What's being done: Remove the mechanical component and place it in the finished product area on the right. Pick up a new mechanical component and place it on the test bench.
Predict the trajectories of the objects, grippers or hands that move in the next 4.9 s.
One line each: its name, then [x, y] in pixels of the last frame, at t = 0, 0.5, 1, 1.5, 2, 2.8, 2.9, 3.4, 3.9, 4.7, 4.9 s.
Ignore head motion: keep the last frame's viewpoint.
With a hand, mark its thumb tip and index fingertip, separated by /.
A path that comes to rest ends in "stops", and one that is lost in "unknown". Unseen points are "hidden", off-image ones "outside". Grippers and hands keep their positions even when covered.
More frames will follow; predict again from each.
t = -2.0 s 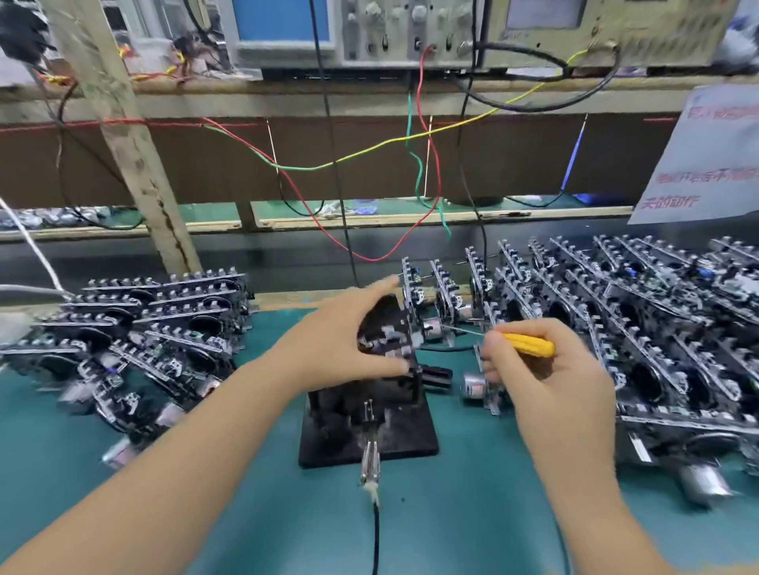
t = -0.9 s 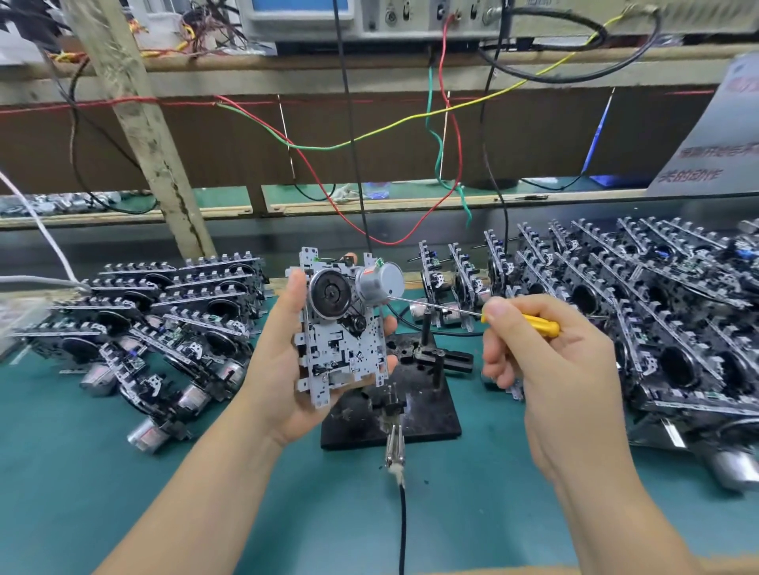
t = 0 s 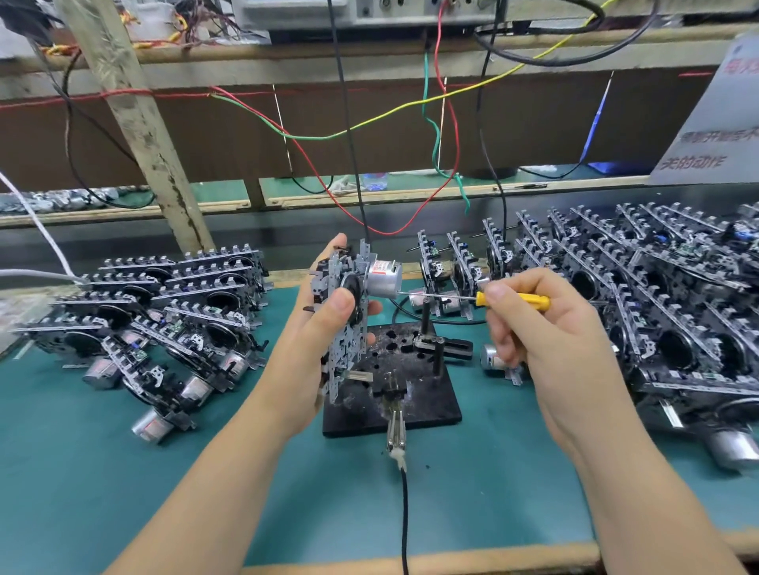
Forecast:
yellow-handled screwdriver: [498, 300] [498, 305] [550, 299] [496, 309] [451, 334] stops
metal cassette mechanism with motor: [350, 314] [351, 318] [400, 320] [405, 339] [387, 338] stops
black test cassette marked FE: [321, 285] [325, 287] [396, 294] [404, 310] [380, 307] stops
metal test probe on black cable: [396, 433] [396, 433] [396, 433] [396, 433] [396, 428] [389, 371] [389, 372] [390, 373] [393, 374] stops
left hand: [365, 299]/[353, 265] [364, 301]/[350, 261] [428, 341]/[413, 250] [420, 369]/[424, 278] [402, 412]/[388, 320] [407, 380]/[388, 315] [411, 379]/[390, 317] [405, 377]/[389, 320] [408, 378]/[394, 323] stops
right hand: [487, 287]/[495, 301] [490, 288]/[500, 312] [537, 285]/[542, 293] [483, 291]/[466, 294] [425, 346]/[414, 313] [425, 360]/[417, 321] [426, 359]/[420, 322] [431, 360]/[416, 313] [415, 357]/[416, 312] stops

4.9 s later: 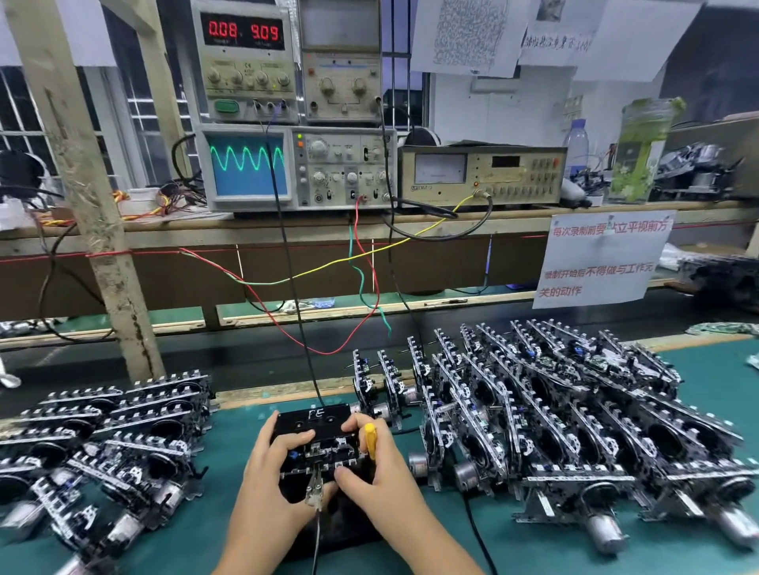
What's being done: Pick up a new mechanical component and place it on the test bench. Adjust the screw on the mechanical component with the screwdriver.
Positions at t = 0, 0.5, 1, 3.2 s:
yellow-handled screwdriver: [370, 441] [370, 441] [371, 441] [490, 345]
metal cassette mechanism with motor: [320, 454] [319, 454] [320, 454] [437, 389]
metal test probe on black cable: [315, 488] [315, 488] [315, 488] [319, 543]
left hand: [339, 491]/[323, 439] [339, 488]/[321, 437] [339, 490]/[320, 435] [432, 374]/[424, 344]
right hand: [338, 468]/[343, 427] [337, 468]/[342, 428] [338, 470]/[342, 424] [427, 377]/[472, 358]

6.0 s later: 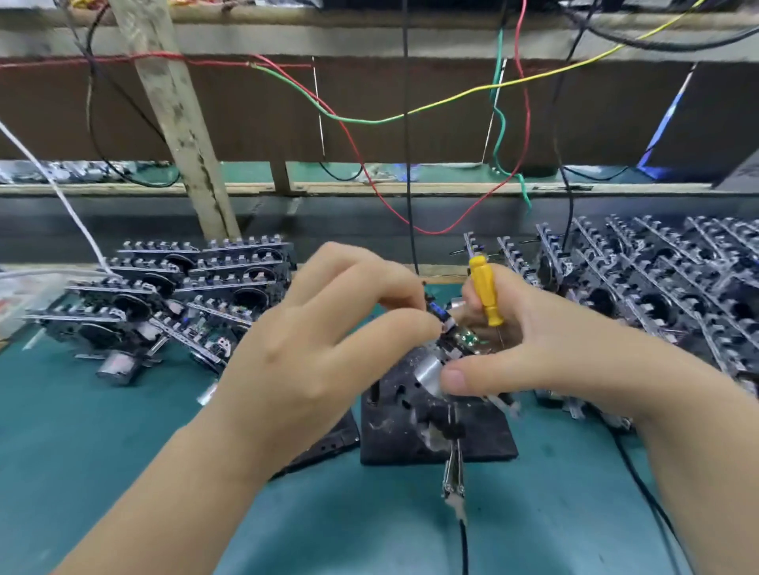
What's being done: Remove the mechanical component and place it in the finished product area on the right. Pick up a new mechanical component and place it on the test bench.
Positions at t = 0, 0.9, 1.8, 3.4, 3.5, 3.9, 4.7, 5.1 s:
yellow-handled screwdriver: [486, 296] [485, 290] [518, 296] hidden [554, 310] [540, 273] [472, 273] [465, 271]
metal cassette mechanism with motor: [457, 352] [430, 347] [440, 360] stops
black test cassette marked FE: [323, 443] [324, 430] [442, 322] [430, 320] stops
metal test probe on black cable: [454, 474] [454, 474] [454, 474] hidden [448, 387] [448, 406] stops
left hand: [391, 305]/[401, 309] [357, 437]/[347, 316] [422, 334]/[433, 296] unknown
right hand: [446, 398]/[466, 316] [484, 388]/[480, 305] [474, 322]/[508, 312] unknown

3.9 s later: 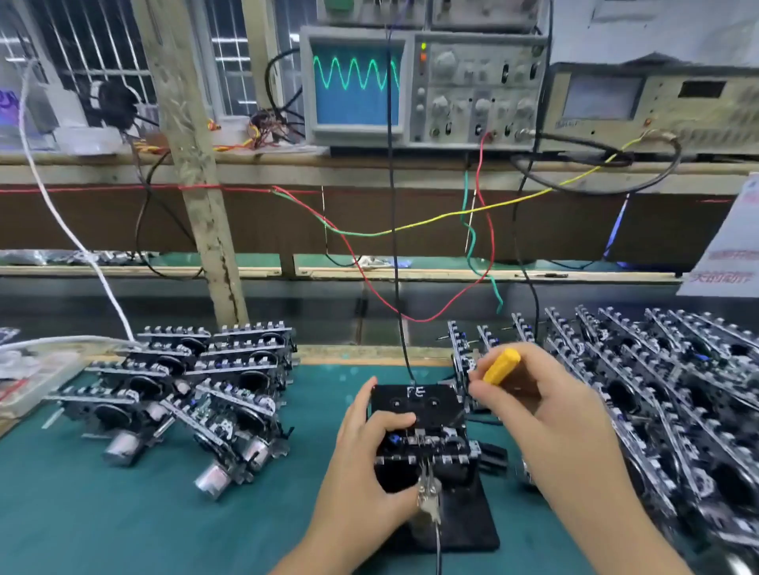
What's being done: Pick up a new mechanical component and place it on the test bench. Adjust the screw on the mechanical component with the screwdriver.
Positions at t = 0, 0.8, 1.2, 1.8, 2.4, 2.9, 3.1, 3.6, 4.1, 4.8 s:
yellow-handled screwdriver: [497, 372] [444, 369] [439, 367] [432, 359] [426, 363] [481, 429] [491, 436] [490, 438] [492, 440] [481, 446]
black test cassette marked FE: [417, 405] [417, 405] [417, 405] [417, 405] [417, 405] [417, 405] [417, 405] [417, 405] [417, 405] [407, 365]
metal test probe on black cable: [428, 494] [428, 494] [428, 494] [429, 496] [427, 491] [409, 485] [420, 488] [408, 487] [427, 493] [440, 570]
left hand: [437, 482]/[419, 419] [431, 489]/[421, 428] [434, 490]/[421, 430] [438, 490]/[423, 430] [442, 493]/[419, 425] [407, 431]/[380, 376] [424, 443]/[388, 384] [389, 451]/[386, 390] [430, 502]/[430, 429] [425, 376]/[396, 361]
right hand: [470, 390]/[477, 387] [426, 382]/[438, 379] [420, 380]/[435, 377] [419, 363]/[425, 352] [402, 372]/[420, 368] [453, 449]/[447, 410] [457, 474]/[456, 420] [453, 470]/[455, 417] [451, 468]/[455, 416] [439, 480]/[464, 434]

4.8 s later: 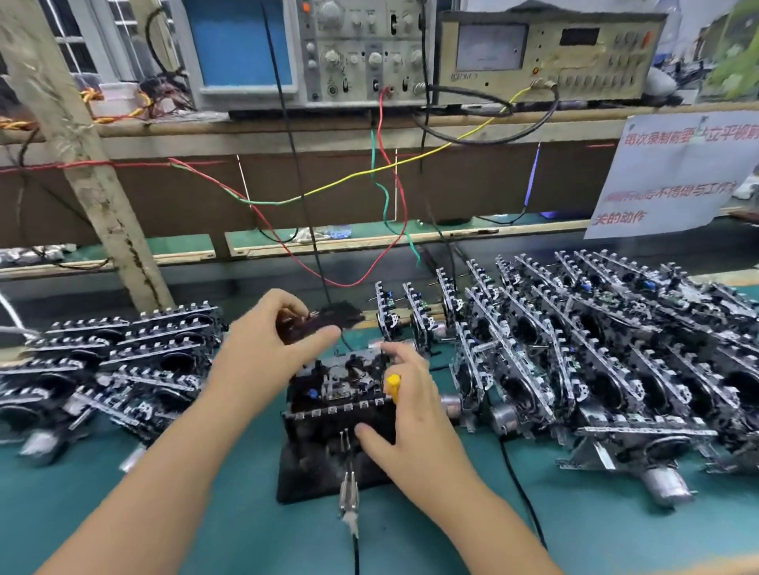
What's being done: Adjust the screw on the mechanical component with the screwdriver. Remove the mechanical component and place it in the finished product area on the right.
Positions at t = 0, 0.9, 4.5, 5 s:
yellow-handled screwdriver: [393, 387] [452, 295] [497, 256] [492, 257]
metal cassette mechanism with motor: [342, 389] [408, 355] hidden hidden
black test cassette marked FE: [320, 322] hidden [236, 476] [236, 476]
left hand: [336, 330]/[307, 319] [368, 370]/[385, 340] [380, 380]/[391, 362] unknown
right hand: [356, 421]/[377, 378] [388, 343]/[443, 304] [507, 275]/[504, 266] [498, 279]/[495, 271]

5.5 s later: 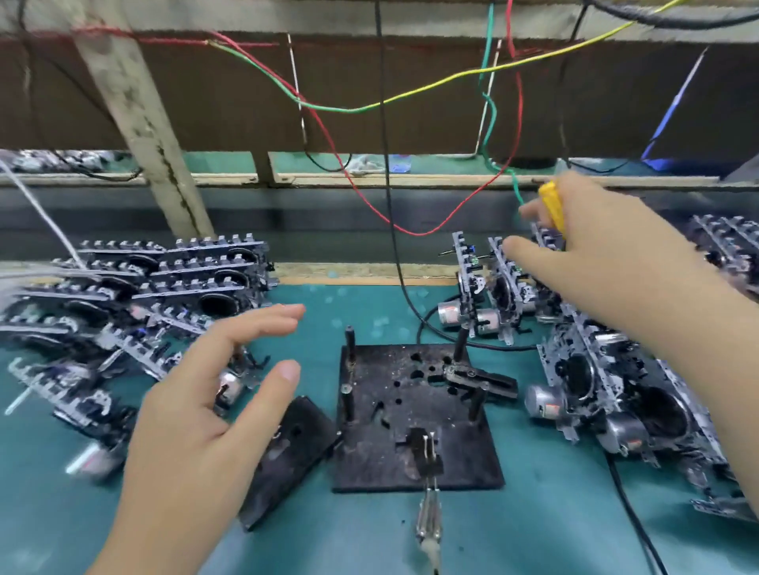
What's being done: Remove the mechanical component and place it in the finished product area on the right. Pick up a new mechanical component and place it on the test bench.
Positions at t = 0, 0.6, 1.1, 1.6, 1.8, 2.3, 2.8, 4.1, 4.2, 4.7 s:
yellow-handled screwdriver: [553, 209] [243, 368] [104, 390] [409, 323] [453, 291] [403, 320] [480, 315] [509, 317] [495, 330] [505, 323]
metal cassette mechanism with motor: [74, 415] [74, 415] [49, 439] [377, 383] [410, 337] [383, 366] [409, 363] [417, 375] stops
black test cassette marked FE: [285, 456] [285, 456] [285, 456] [285, 456] [285, 456] [285, 456] [285, 456] [419, 334] [417, 341] [410, 341]
left hand: [297, 366]/[291, 314] [103, 397]/[73, 336] [17, 426]/[34, 387] [349, 358]/[346, 327] [367, 394]/[333, 230] [362, 414]/[359, 281] [354, 411]/[362, 301] [399, 351]/[427, 322] [404, 353]/[431, 327] [395, 398]/[430, 296]
right hand: [505, 241]/[531, 228] [218, 406]/[241, 402] [132, 421]/[102, 401] [343, 429]/[375, 336] [401, 378]/[431, 310] [401, 399]/[416, 340] [468, 426]/[473, 333] [452, 366]/[460, 306] [438, 348]/[467, 333] [449, 329]/[474, 324]

